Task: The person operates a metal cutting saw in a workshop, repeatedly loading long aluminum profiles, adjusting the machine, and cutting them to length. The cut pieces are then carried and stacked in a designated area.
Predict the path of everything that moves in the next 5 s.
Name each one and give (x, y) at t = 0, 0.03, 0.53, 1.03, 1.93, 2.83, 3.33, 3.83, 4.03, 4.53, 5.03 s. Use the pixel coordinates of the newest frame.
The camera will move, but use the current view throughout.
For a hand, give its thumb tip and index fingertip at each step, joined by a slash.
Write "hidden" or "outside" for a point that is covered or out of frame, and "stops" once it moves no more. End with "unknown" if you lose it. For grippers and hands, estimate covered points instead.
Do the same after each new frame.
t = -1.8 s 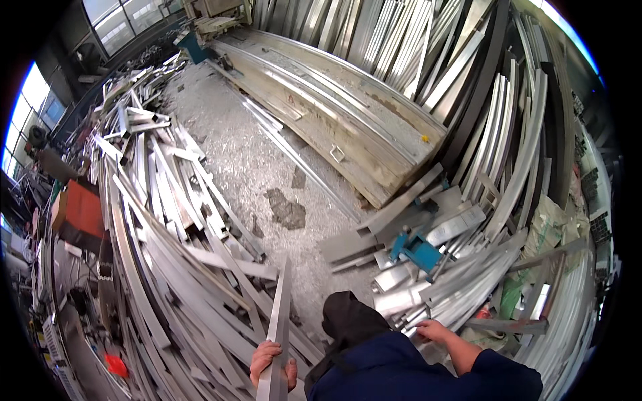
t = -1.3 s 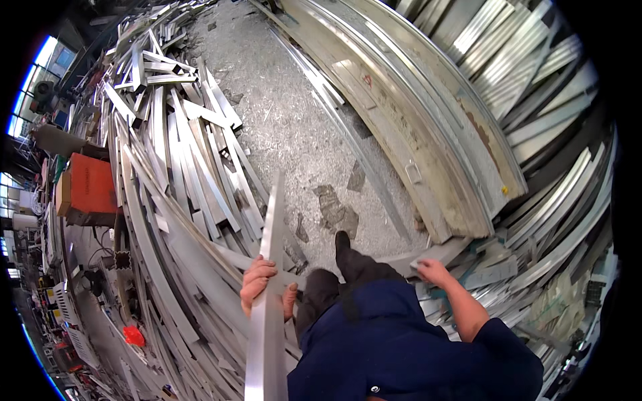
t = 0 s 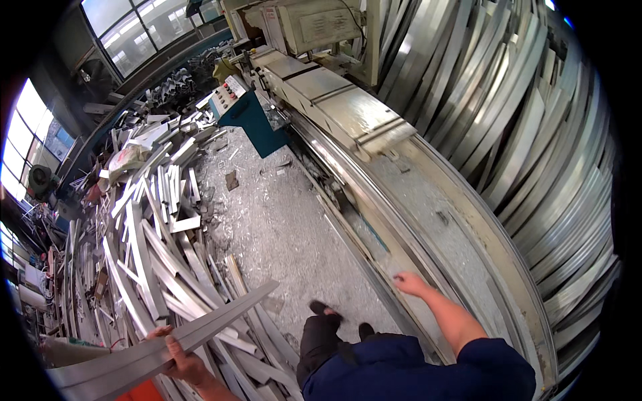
long aluminum profile: (140, 359) (139, 342) (128, 194) (160, 180) (164, 174) (148, 157) (148, 116) (158, 99) (164, 92) (176, 81) (181, 75)
sliding saw head with yellow-tipped clamp: (286, 50) (286, 50) (286, 50) (286, 50) (278, 58) (285, 61) (296, 68) (309, 81) (311, 84) (318, 95) (318, 94)
left hand: (171, 338)/(157, 331) (167, 322)/(153, 316) (143, 186)/(139, 185) (144, 174)/(141, 178) (133, 168)/(132, 174) (136, 151)/(137, 153) (144, 112)/(145, 111) (158, 95)/(160, 95) (167, 89)/(167, 90) (177, 77)/(178, 78) (185, 73)/(186, 74)
right hand: (394, 285)/(393, 279) (388, 271)/(387, 264) (304, 178)/(307, 177) (280, 127)/(289, 124) (261, 85)/(261, 88) (267, 90)/(267, 94) (277, 96)/(278, 100) (292, 108)/(293, 112) (294, 111)/(296, 114) (303, 123)/(306, 125) (303, 123)/(306, 123)

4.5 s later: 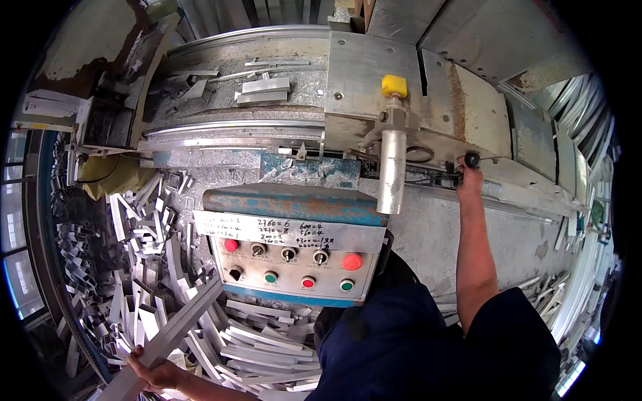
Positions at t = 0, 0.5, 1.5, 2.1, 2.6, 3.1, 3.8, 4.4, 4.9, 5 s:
long aluminum profile: (143, 366) (124, 345) (132, 347) (132, 346) (131, 345) (132, 348) stops
sliding saw head with yellow-tipped clamp: (426, 85) (432, 87) (407, 81) (401, 79) (394, 77) (388, 74) stops
left hand: (131, 358)/(130, 352) (116, 332)/(119, 326) (120, 341)/(124, 333) (122, 341)/(122, 332) (122, 340)/(122, 333) (123, 344)/(124, 336) stops
right hand: (459, 160)/(461, 158) (463, 161)/(465, 157) (446, 157)/(449, 160) (441, 157)/(443, 157) (437, 156)/(438, 158) (433, 154)/(436, 155) stops

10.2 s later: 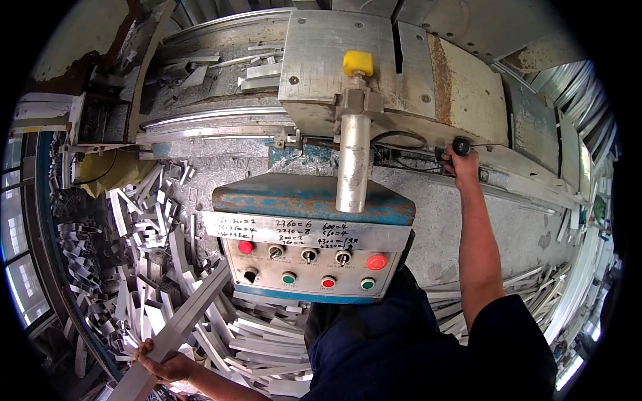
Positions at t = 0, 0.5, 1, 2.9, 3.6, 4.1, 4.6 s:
sliding saw head with yellow-tipped clamp: (403, 65) (402, 65) (400, 66) (372, 62) (393, 67) (401, 66) (411, 69)

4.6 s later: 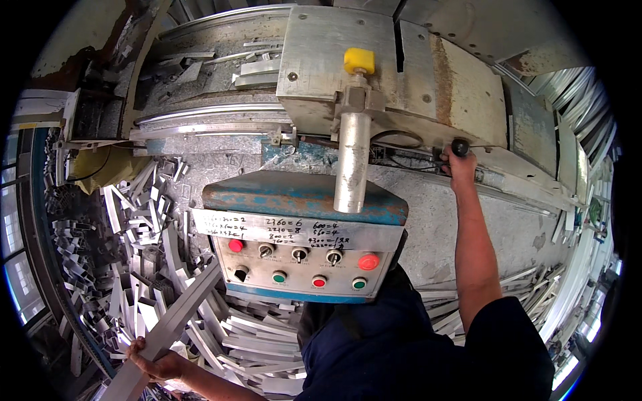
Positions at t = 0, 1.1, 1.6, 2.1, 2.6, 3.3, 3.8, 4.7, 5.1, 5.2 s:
long aluminum profile: (145, 359) (150, 353) (146, 351) (170, 322) (147, 352) (140, 349) (127, 360) (129, 193) (120, 61) (156, 37)
sliding saw head with yellow-tipped clamp: (404, 64) (388, 61) (388, 57) (400, 58) (406, 69) (426, 37) stops
left hand: (134, 356)/(133, 346) (133, 359)/(133, 347) (129, 356)/(129, 344) (134, 359)/(132, 343) (128, 361)/(125, 346) (134, 341)/(133, 338) (104, 361)/(109, 358) (103, 194)/(125, 173) (81, 79)/(90, 62) (116, 50)/(135, 31)
right hand: (445, 146)/(447, 148) (449, 151)/(452, 151) (449, 152)/(453, 152) (441, 164)/(445, 161) (449, 162)/(456, 146) (441, 206)/(454, 192) (332, 333)/(337, 322) (278, 222)/(261, 186) (305, 2)/(297, 1) (236, 8)/(238, 8)

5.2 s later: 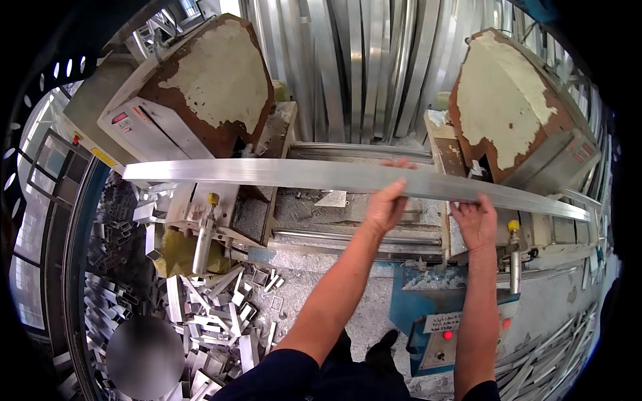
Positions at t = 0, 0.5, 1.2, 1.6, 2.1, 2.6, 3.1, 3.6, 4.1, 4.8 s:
long aluminum profile: (421, 184) (398, 193) (369, 180) (375, 181) (377, 183) (467, 184) (471, 191) (399, 180) (389, 179) (466, 194)
left hand: (401, 181)/(396, 165) (252, 222)/(253, 214) (189, 182)/(179, 175) (205, 185)/(193, 174) (205, 183)/(194, 174) (202, 179)/(196, 167) (209, 172)/(205, 159) (209, 182)/(202, 172) (205, 183)/(197, 175) (208, 172)/(194, 161)
right hand: (484, 194)/(476, 190) (457, 185)/(453, 185) (454, 185)/(451, 186) (470, 186)/(464, 185) (471, 190)/(469, 190) (433, 178)/(435, 182) (442, 180)/(441, 182) (455, 187)/(447, 187) (454, 181)/(449, 182) (441, 183)/(434, 188)

